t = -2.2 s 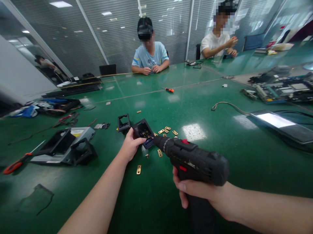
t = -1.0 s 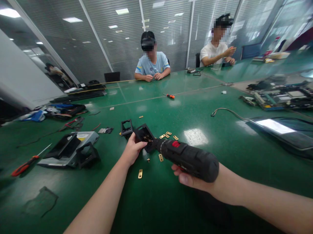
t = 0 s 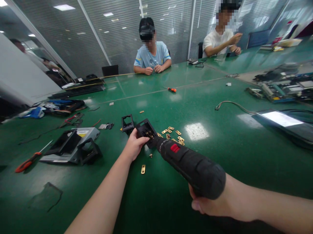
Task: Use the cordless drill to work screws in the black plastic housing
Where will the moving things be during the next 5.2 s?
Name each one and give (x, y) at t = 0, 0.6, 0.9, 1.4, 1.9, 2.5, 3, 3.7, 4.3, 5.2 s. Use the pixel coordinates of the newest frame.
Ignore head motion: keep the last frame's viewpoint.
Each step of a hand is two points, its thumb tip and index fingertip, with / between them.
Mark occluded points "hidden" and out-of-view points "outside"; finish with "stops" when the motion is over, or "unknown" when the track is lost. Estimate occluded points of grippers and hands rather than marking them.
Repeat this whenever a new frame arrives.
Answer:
black cordless drill: (192, 166) (192, 169) (194, 166) (187, 167) (191, 165) (187, 166) (184, 166) (187, 164) (185, 166) hidden
right hand: (194, 213)/(192, 193) (195, 224)/(191, 202) (196, 217)/(192, 200) (199, 222)/(189, 196) (199, 217)/(199, 196) (199, 218)/(191, 192) (199, 218)/(190, 191) (197, 222)/(198, 201) (200, 223)/(194, 198) unknown

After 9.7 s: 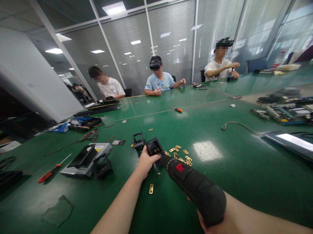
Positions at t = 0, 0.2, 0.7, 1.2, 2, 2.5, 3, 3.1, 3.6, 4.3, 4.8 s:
right hand: outside/(194, 214) outside/(195, 215) outside/(199, 216) outside/(195, 214) outside/(199, 217) outside/(201, 218) outside/(199, 218) outside/(200, 217) outside/(200, 216) outside/(206, 220) outside/(198, 216)

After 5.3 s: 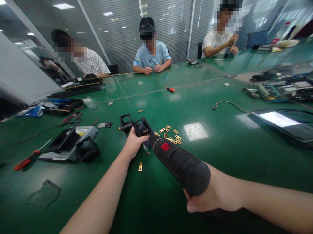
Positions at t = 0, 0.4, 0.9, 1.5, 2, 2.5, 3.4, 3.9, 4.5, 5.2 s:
right hand: (192, 216)/(183, 188) (194, 218)/(183, 188) (194, 219)/(183, 188) (193, 217)/(184, 189) (193, 215)/(183, 188) (192, 217)/(186, 189) (192, 217)/(189, 191) stops

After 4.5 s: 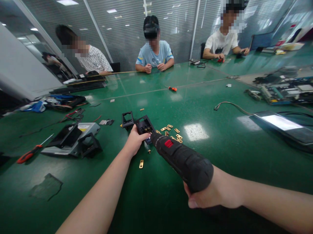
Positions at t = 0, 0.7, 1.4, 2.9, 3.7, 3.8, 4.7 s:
right hand: (191, 214)/(189, 189) (193, 213)/(189, 188) (193, 215)/(183, 184) (191, 214)/(188, 187) (190, 214)/(183, 184) stops

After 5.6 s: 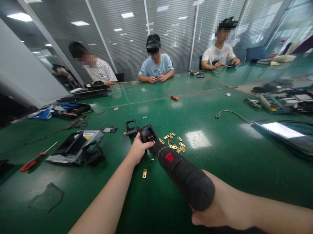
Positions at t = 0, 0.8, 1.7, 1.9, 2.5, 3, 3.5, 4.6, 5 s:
black cordless drill: (184, 176) (182, 175) (184, 173) (183, 175) (184, 175) (190, 178) (191, 174) (179, 173) (178, 167)
right hand: (197, 233)/(184, 196) (195, 232)/(183, 195) (196, 230)/(193, 199) (196, 230)/(190, 195) (197, 232)/(185, 193) (195, 229)/(186, 197) (196, 230)/(186, 195) (196, 229)/(178, 188) (163, 178)/(165, 177)

